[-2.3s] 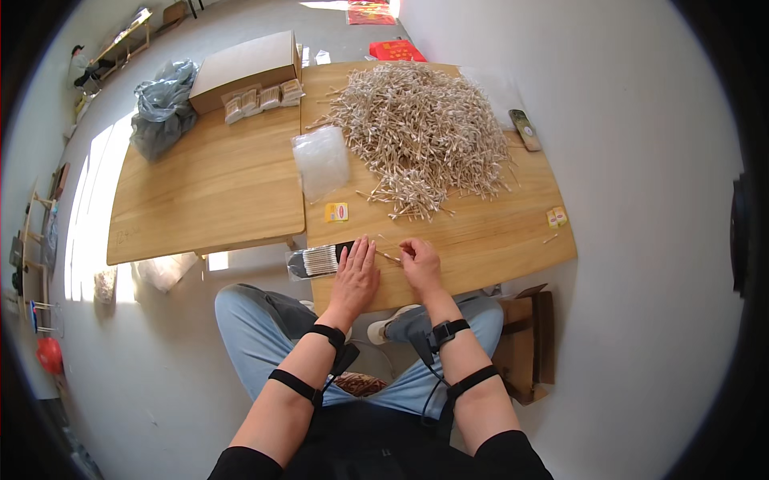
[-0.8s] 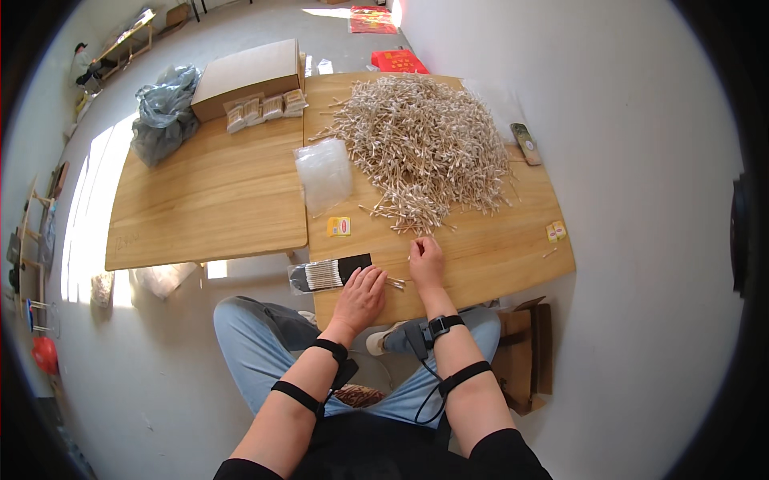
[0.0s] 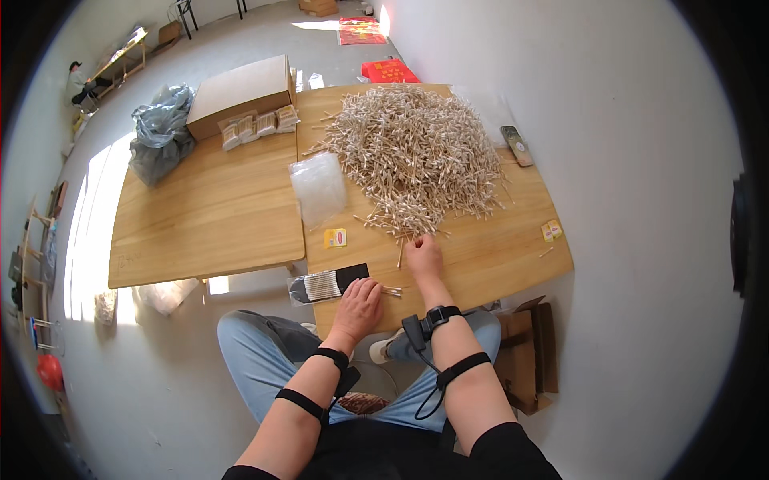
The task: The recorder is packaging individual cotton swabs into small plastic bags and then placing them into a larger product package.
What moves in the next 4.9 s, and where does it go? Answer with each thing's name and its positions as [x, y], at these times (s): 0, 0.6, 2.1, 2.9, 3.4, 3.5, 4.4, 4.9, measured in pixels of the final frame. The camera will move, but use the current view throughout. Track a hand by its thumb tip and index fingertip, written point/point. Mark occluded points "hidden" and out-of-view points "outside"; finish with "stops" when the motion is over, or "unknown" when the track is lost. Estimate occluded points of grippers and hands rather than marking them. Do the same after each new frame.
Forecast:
cotton swab: hidden hidden [423, 250] [429, 253] [418, 259] [406, 264] [389, 271] hidden
left hand: [379, 301]/[381, 285] [380, 300]/[380, 284] [387, 303]/[392, 280] [387, 303]/[388, 279] [387, 305]/[386, 279] [385, 305]/[384, 280] [386, 304]/[385, 276] [392, 296]/[390, 270]
right hand: [410, 242]/[416, 244] [400, 267]/[407, 266] [425, 265]/[429, 263] [430, 265]/[433, 261] [419, 268]/[420, 266] [408, 276]/[408, 273] [400, 276]/[404, 275] [405, 266]/[399, 259]

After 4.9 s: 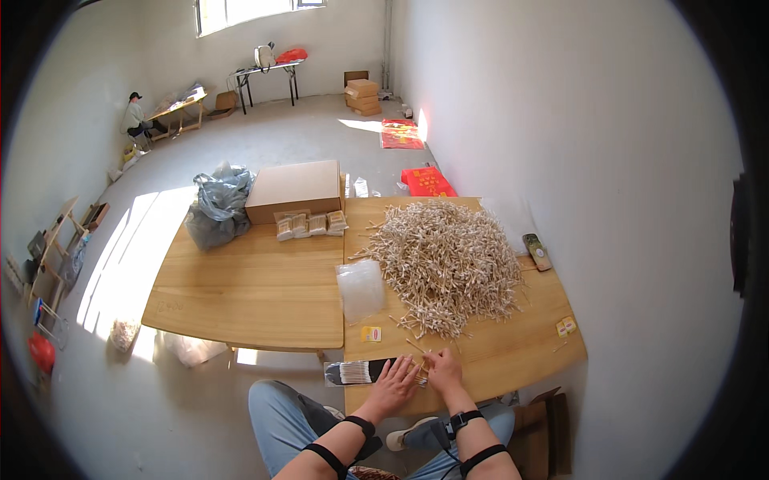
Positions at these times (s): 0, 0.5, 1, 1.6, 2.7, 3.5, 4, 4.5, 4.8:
cotton swab: hidden [434, 372] [456, 366] [442, 360] stops
right hand: [430, 362]/[426, 355] [443, 372]/[445, 368] [463, 372]/[466, 370] [449, 369]/[451, 367] stops

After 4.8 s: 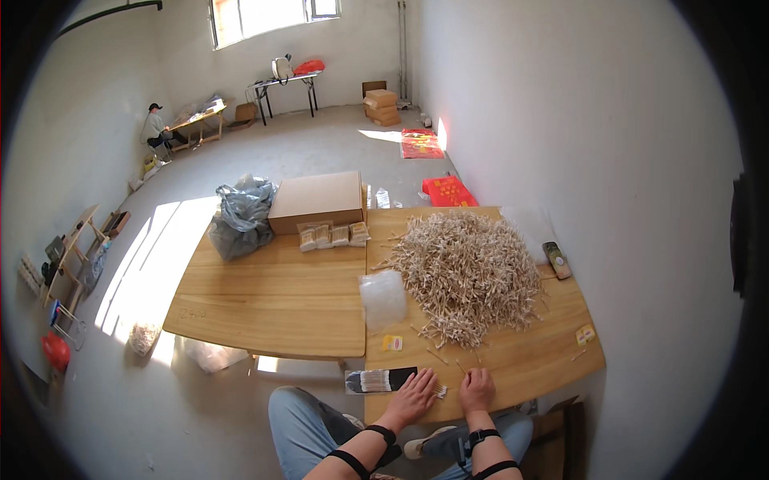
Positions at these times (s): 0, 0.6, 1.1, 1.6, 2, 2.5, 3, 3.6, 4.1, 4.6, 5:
right hand: [468, 376]/[471, 374] [468, 376]/[470, 375] [468, 377]/[470, 375] [467, 377]/[470, 375] [468, 376]/[471, 374] [468, 377]/[471, 374] [472, 378]/[473, 376] [458, 383]/[459, 382] [445, 361]/[449, 359] [443, 366]/[447, 363] [445, 356]/[449, 354]

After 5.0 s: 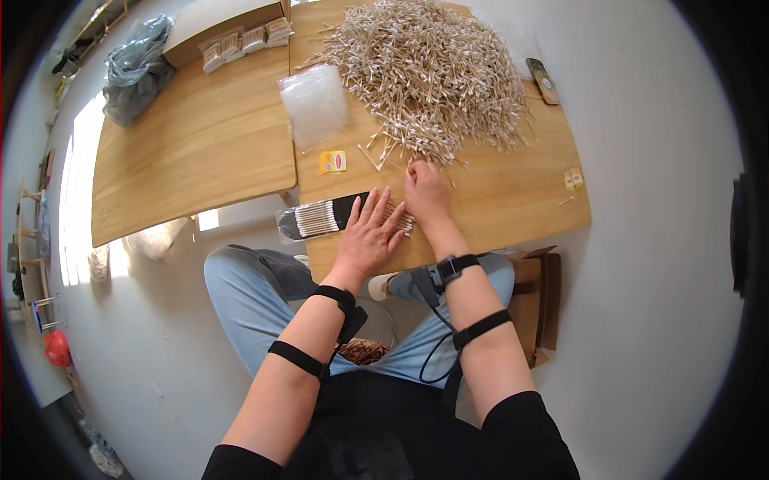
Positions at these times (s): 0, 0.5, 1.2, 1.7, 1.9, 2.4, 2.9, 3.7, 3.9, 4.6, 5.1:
right hand: [407, 176]/[412, 173] [410, 205]/[412, 202] [412, 175]/[416, 176] [378, 175]/[383, 175] [395, 172]/[397, 173] [405, 199]/[406, 198] [398, 237]/[423, 206] [400, 228]/[414, 198] [401, 229]/[412, 197] [397, 229]/[407, 198] [394, 227]/[401, 195]

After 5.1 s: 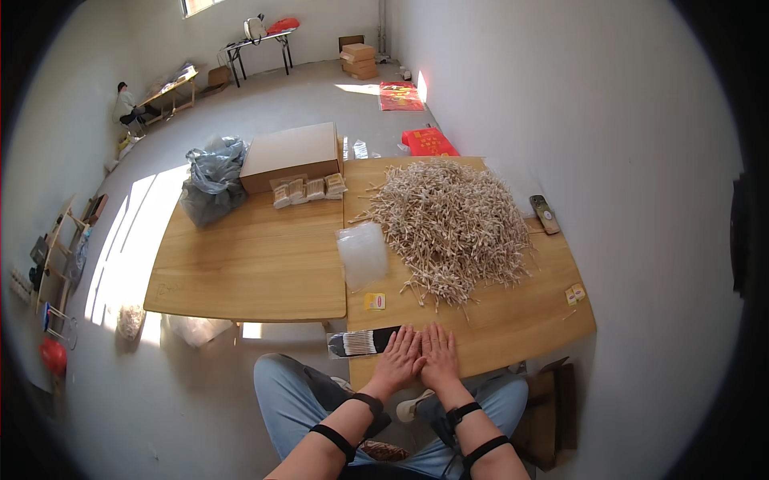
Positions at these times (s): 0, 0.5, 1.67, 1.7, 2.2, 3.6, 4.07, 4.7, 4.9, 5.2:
row of aligned cotton swabs: [421, 343] hidden [420, 340] [421, 341] [420, 338] [431, 328] stops
left hand: [425, 358]/[417, 332] [425, 358]/[419, 333] [427, 355]/[417, 331] [427, 355]/[417, 330] [420, 349]/[413, 328] [378, 311]/[377, 308] stops
right hand: [420, 354]/[426, 329] [417, 354]/[423, 330] [421, 351]/[429, 326] [421, 351]/[430, 326] [420, 348]/[430, 323] [435, 339]/[449, 318] [437, 338]/[450, 318] stops

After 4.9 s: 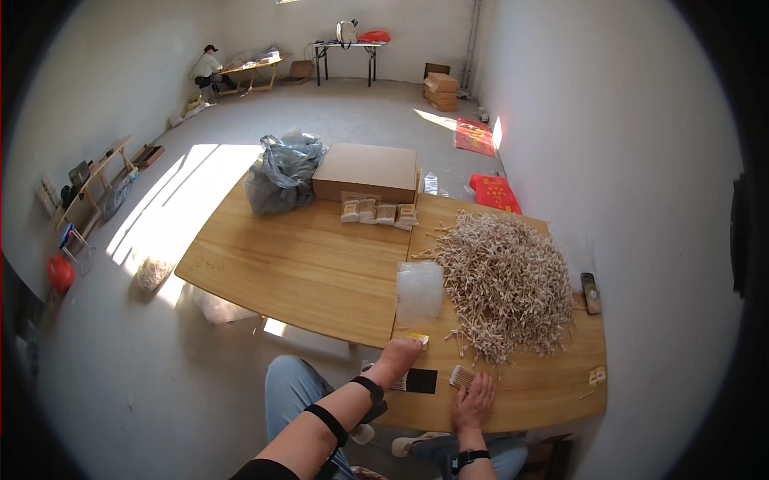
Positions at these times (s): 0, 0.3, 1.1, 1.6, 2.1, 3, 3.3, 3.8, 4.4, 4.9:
yellow label card: [421, 341] [420, 339] [420, 342] [428, 388] [426, 375] [418, 369] [411, 373] [399, 375] stops
left hand: [417, 347]/[417, 346] [414, 346]/[414, 346] [413, 350]/[409, 352] [414, 400]/[420, 393] [373, 367]/[369, 352] [382, 360]/[362, 351] [384, 361]/[364, 352] [386, 361]/[368, 353] [386, 360]/[368, 352] [372, 353]/[364, 353]
right hand: [463, 388]/[481, 374] [465, 388]/[482, 375] [469, 391]/[485, 378] [424, 391]/[421, 397] [427, 378]/[427, 383] [423, 368]/[428, 366] [415, 373]/[422, 372] [403, 374]/[410, 372] [398, 373]/[408, 369] [398, 384]/[418, 362]

